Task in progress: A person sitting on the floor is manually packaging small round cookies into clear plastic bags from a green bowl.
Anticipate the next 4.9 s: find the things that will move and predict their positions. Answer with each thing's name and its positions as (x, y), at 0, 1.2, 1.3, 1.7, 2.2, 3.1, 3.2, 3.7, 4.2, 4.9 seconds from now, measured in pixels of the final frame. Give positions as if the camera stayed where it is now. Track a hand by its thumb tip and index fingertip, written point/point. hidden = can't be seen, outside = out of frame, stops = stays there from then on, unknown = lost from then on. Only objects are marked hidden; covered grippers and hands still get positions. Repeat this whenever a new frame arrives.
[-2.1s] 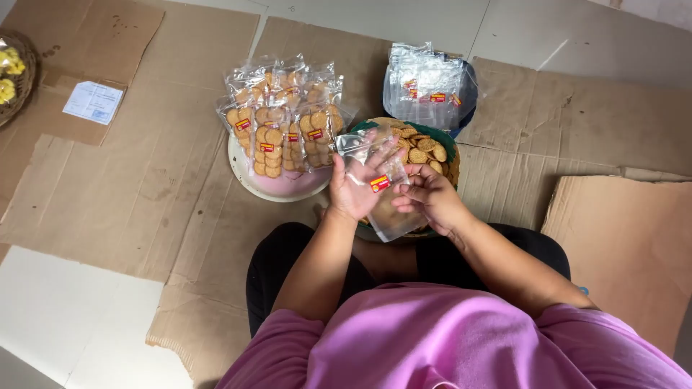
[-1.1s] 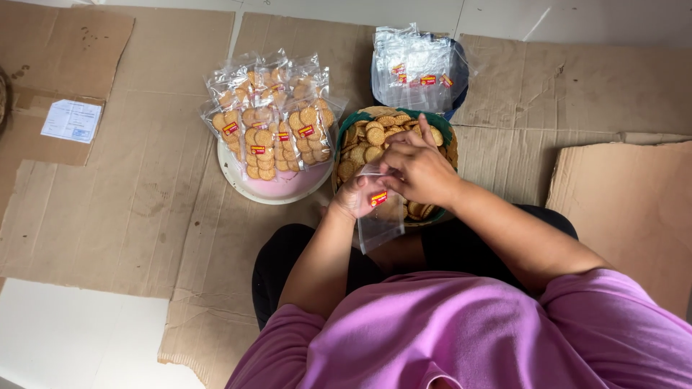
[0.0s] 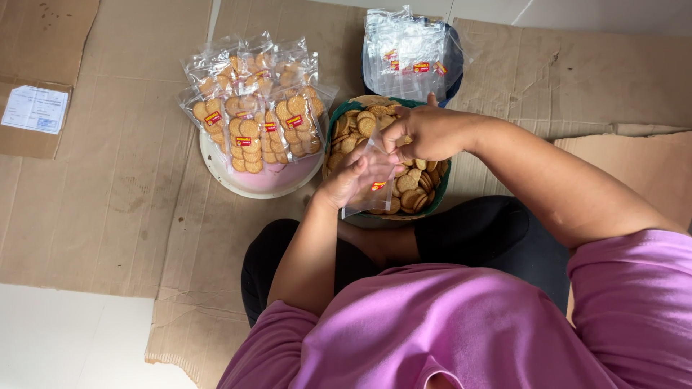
clear plastic bag with red label: (372, 179) (359, 169) (365, 174) (373, 185) (382, 177) (352, 142) (358, 145) (374, 162) (379, 170) (377, 167)
small round cookie: hidden (408, 143) (417, 117) (386, 155) (383, 153) (336, 129) (343, 133) (365, 146) (374, 155) (371, 149)
small round cookie: hidden hidden hidden hidden hidden hidden hidden (414, 104) (403, 120) (394, 148)
left hand: (370, 160)/(387, 148) (346, 143)/(374, 129) (352, 147)/(381, 133) (363, 154)/(394, 149) (389, 171)/(383, 152) (353, 139)/(349, 122) (360, 142)/(355, 126) (374, 154)/(370, 143) (384, 170)/(381, 154) (383, 170)/(381, 150)
right hand: (394, 163)/(401, 163) (410, 142)/(417, 129) (417, 120)/(433, 105) (401, 150)/(396, 153) (400, 153)/(381, 141) (383, 166)/(377, 160) (391, 178)/(387, 172) (419, 109)/(433, 91) (407, 125)/(413, 109) (403, 150)/(397, 131)

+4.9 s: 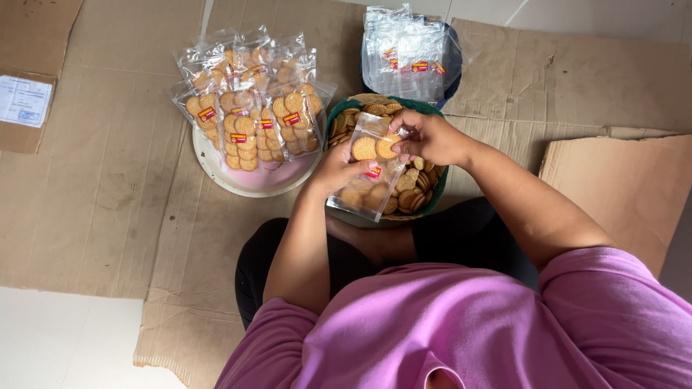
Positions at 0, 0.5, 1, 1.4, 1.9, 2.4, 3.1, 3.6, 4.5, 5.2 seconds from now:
clear plastic bag with red label: (371, 168) (385, 123) (386, 138) (382, 141) (382, 144) (383, 143) (380, 144) (380, 147) (393, 150) (379, 114)
small round cookie: (364, 149) (393, 107) (388, 129) (372, 134) (366, 137) (366, 136) (356, 141) (355, 143) (370, 169) (342, 121)
small round cookie: (388, 148) (413, 117) (398, 146) (384, 148) (374, 158) (377, 155) (371, 159) (356, 167) (384, 181) (353, 142)
left hand: (377, 170)/(375, 150) (345, 138)/(371, 127) (365, 146)/(366, 124) (367, 145)/(364, 116) (361, 149)/(359, 128) (368, 146)/(365, 124) (366, 142)/(361, 121) (363, 145)/(360, 122) (376, 167)/(381, 155) (343, 134)/(348, 127)
right hand: (397, 150)/(391, 131) (420, 120)/(430, 108) (414, 141)/(410, 129) (407, 151)/(396, 126) (416, 160)/(391, 144) (380, 157)/(381, 137) (396, 159)/(388, 149) (397, 167)/(386, 149) (409, 149)/(408, 145) (410, 114)/(412, 117)

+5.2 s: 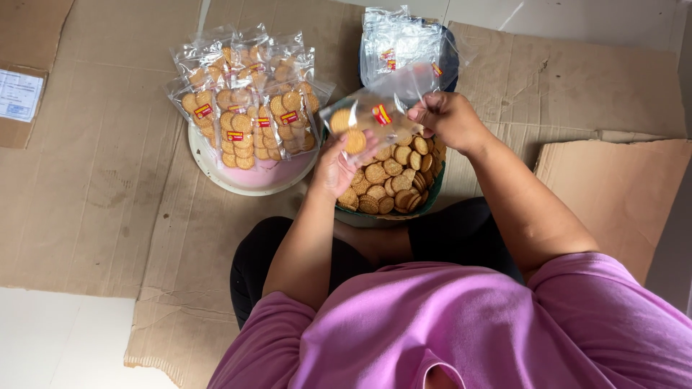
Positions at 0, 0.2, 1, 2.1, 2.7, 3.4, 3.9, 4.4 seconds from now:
clear plastic bag with red label: (379, 115) (373, 117) (371, 146) (357, 142) (358, 141) (358, 143) (363, 147) (374, 157)
small round cookie: (343, 121) (334, 119) (333, 143) (321, 146) (322, 144) (323, 145) (327, 147) (346, 154)
small round cookie: (354, 142) (343, 139) (339, 165) (328, 163) (328, 163) (328, 165) (332, 166) (348, 173)
small round cookie: hidden hidden hidden hidden hidden (425, 124) (394, 138) (368, 160)
left hand: (344, 134)/(349, 127) (338, 130)/(339, 131) (336, 154)/(335, 149) (322, 153)/(312, 147) (322, 150)/(312, 147) (323, 151)/(313, 146) (328, 152)/(324, 143) (348, 160)/(339, 148)
right hand: (411, 115)/(413, 118) (406, 130)/(405, 122) (415, 150)/(418, 153) (365, 213)/(359, 207) (396, 169)/(397, 167) (431, 126)/(442, 120) (411, 135)/(413, 138) (399, 177)/(386, 166)

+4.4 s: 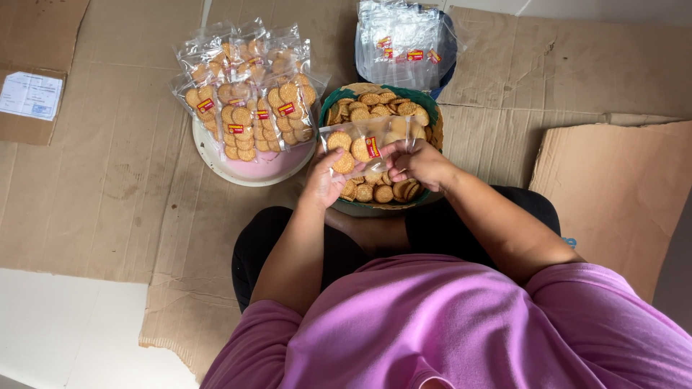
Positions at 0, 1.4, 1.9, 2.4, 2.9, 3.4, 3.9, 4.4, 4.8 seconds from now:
clear plastic bag with red label: (369, 146) (372, 145) (362, 133) (346, 122) (353, 125) (356, 130) (359, 135) (362, 138) (367, 141)
small round cookie: (339, 143) (338, 147) (320, 141) (308, 139) (311, 138) (315, 140) (318, 141) (322, 142) (327, 143)
small round cookie: (343, 162) (349, 166) (332, 160) (322, 155) (327, 155) (329, 159) (331, 160) (336, 161) (339, 162)
small round cookie: (363, 149) (356, 141) (336, 135) (321, 129) (326, 130) (331, 134) (335, 136) (340, 139) (345, 139)
small round cookie: hidden hidden hidden hidden hidden (418, 102) (412, 110) (386, 141) (374, 147)
left hand: (342, 149)/(334, 137) (362, 156)/(354, 150) (331, 142)/(338, 146) (318, 137)/(329, 137) (323, 142)/(328, 142) (328, 145)/(330, 144) (330, 148)/(332, 146) (336, 149)/(339, 146) (342, 151)/(340, 145)
right hand: (395, 165)/(381, 154) (382, 163)/(381, 148) (401, 157)/(398, 140) (381, 149)/(383, 145) (383, 174)/(386, 166) (426, 104)/(438, 96) (418, 112)/(429, 103) (395, 143)/(395, 127) (388, 154)/(382, 126)

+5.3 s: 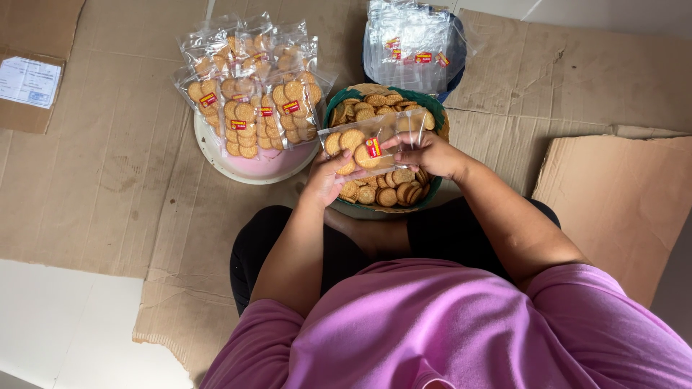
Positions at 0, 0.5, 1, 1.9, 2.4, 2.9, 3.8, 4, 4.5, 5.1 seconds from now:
clear plastic bag with red label: (372, 146) (374, 149) (372, 147) (372, 148) (366, 137) (366, 139) (356, 129) (358, 129) (360, 132) (364, 141)
small round cookie: (334, 144) (338, 145) (336, 143) (334, 143) (327, 142) (327, 143) (315, 139) (317, 139) (319, 141) (326, 143)
small round cookie: (353, 140) (355, 143) (354, 141) (352, 142) (345, 137) (344, 137) (331, 132) (332, 133) (334, 134) (343, 138)
small round cookie: (368, 156) (366, 160) (363, 160) (361, 161) (355, 156) (356, 155) (347, 148) (347, 150) (349, 151) (355, 156)
small round cookie: hidden hidden hidden hidden hidden hidden hidden hidden (429, 115) (411, 116)
left hand: (347, 152)/(345, 145) (356, 155)/(351, 144) (352, 152)/(349, 144) (356, 154)/(349, 146) (344, 146)/(341, 143) (345, 145)/(341, 142) (335, 143)/(330, 138) (336, 144)/(331, 139) (337, 145)/(332, 139) (347, 149)/(340, 143)
right hand: (397, 160)/(386, 146) (398, 168)/(381, 144) (396, 167)/(380, 154) (400, 174)/(375, 147) (409, 152)/(408, 143) (405, 140)/(407, 139) (406, 153)/(398, 143) (403, 156)/(399, 145) (440, 119)/(439, 112) (421, 118)/(427, 111)

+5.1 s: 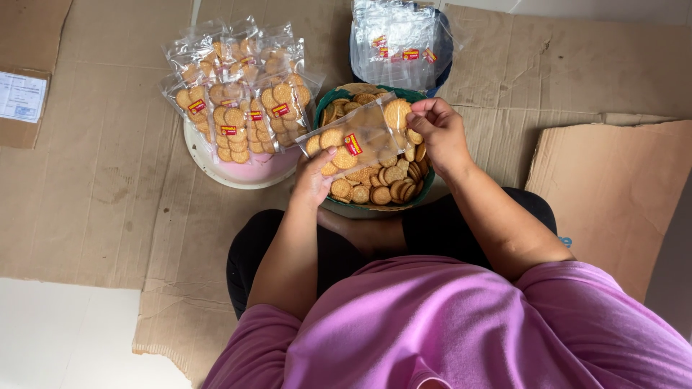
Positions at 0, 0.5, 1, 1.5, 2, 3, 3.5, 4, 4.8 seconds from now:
clear plastic bag with red label: (353, 140) (358, 145) (360, 146) (358, 142) (362, 139) (361, 163) (366, 160) stops
small round cookie: (315, 145) (320, 146) (322, 148) (323, 148) (326, 148) (345, 201) (348, 198) (356, 197) (357, 200)
small round cookie: (329, 166) (332, 169) (334, 171) (336, 170) (341, 169) (364, 204) (368, 202) (378, 196) (377, 195)
small round cookie: (332, 139) (337, 142) (340, 144) (340, 142) (342, 141) (348, 186) (351, 184) (358, 185) (356, 181)
small round cookie: (345, 157) (349, 160) (351, 162) (354, 160) (358, 158) (369, 184) (372, 182) (379, 178) (378, 177)
small round cookie: (397, 113) (370, 146) (368, 145) (361, 138) (360, 133) (352, 166) (361, 158) stops
left hand: (336, 150)/(329, 144) (340, 152)/(334, 144) (345, 154)/(336, 145) (345, 153)/(336, 144) (341, 152)/(346, 146) (364, 179)/(366, 156) (366, 180)/(363, 152) (368, 179)/(373, 162) (371, 192)/(369, 145)
right hand: (407, 115)/(413, 108) (385, 157)/(384, 142) (383, 151)/(379, 146) (370, 146)/(372, 137) (375, 141)/(377, 135) (387, 142)/(381, 132) (381, 144)/(381, 135) (378, 147)/(363, 151) (369, 127)/(359, 119)

